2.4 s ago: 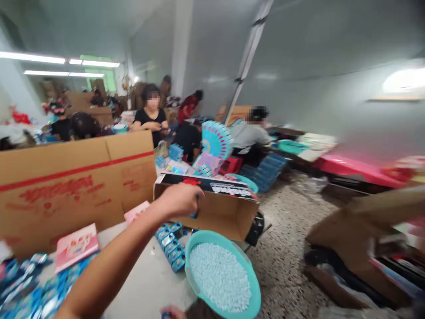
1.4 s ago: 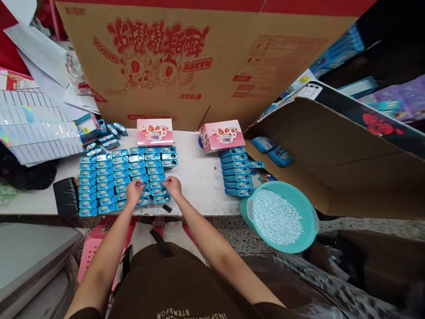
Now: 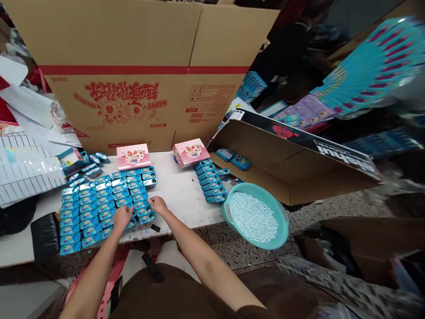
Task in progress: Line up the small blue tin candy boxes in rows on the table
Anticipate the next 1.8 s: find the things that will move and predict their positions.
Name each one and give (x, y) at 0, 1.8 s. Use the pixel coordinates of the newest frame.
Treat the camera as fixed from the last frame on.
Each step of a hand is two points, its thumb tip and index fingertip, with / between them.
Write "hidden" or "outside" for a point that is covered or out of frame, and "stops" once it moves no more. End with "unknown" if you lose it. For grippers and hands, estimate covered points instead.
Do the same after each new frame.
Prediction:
left hand: (134, 206)/(131, 215) (260, 175)/(277, 160)
right hand: (148, 200)/(149, 204) (274, 201)/(260, 203)

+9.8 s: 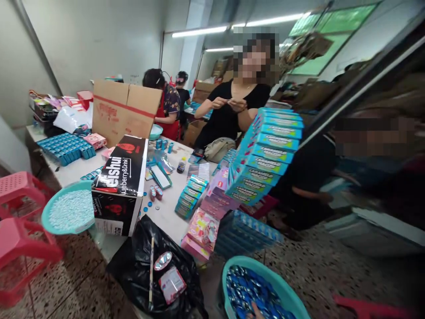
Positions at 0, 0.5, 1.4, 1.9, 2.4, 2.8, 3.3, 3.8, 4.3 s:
handful of small shiny blue caps: hidden hidden (52, 223) (53, 192) (41, 185) (43, 172) (46, 161) (51, 160) (50, 155)
single small blue cap: hidden hidden (33, 211) (46, 180) (42, 165) hidden hidden hidden hidden

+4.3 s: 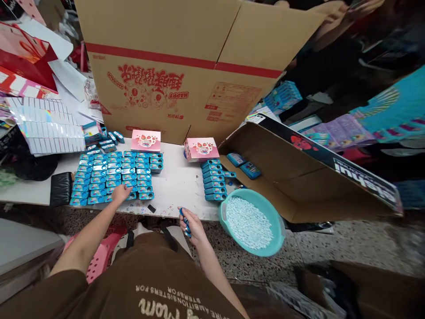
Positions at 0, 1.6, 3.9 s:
handful of small shiny blue caps: (186, 224) (170, 214) (174, 204)
left hand: (132, 189)/(128, 195) (118, 198)/(113, 200) (158, 204)/(159, 200)
right hand: (182, 210)/(179, 210) (162, 214)/(163, 214) (176, 190)/(176, 195)

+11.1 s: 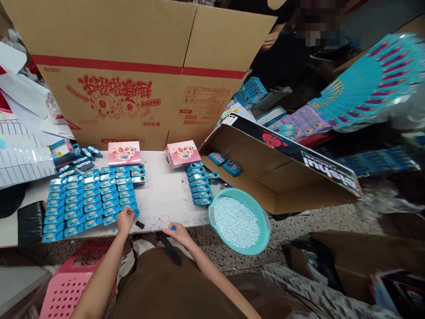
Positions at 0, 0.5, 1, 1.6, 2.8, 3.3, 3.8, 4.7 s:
handful of small shiny blue caps: (173, 229) (172, 226) (171, 224) (167, 231) (169, 192) (153, 164) hidden hidden
right hand: (163, 231)/(164, 229) (193, 180)/(194, 180) (165, 221)/(168, 224) (165, 224)/(164, 221) (167, 188)/(168, 190) (152, 160)/(152, 163) (145, 166)/(145, 167) (148, 164)/(146, 164)

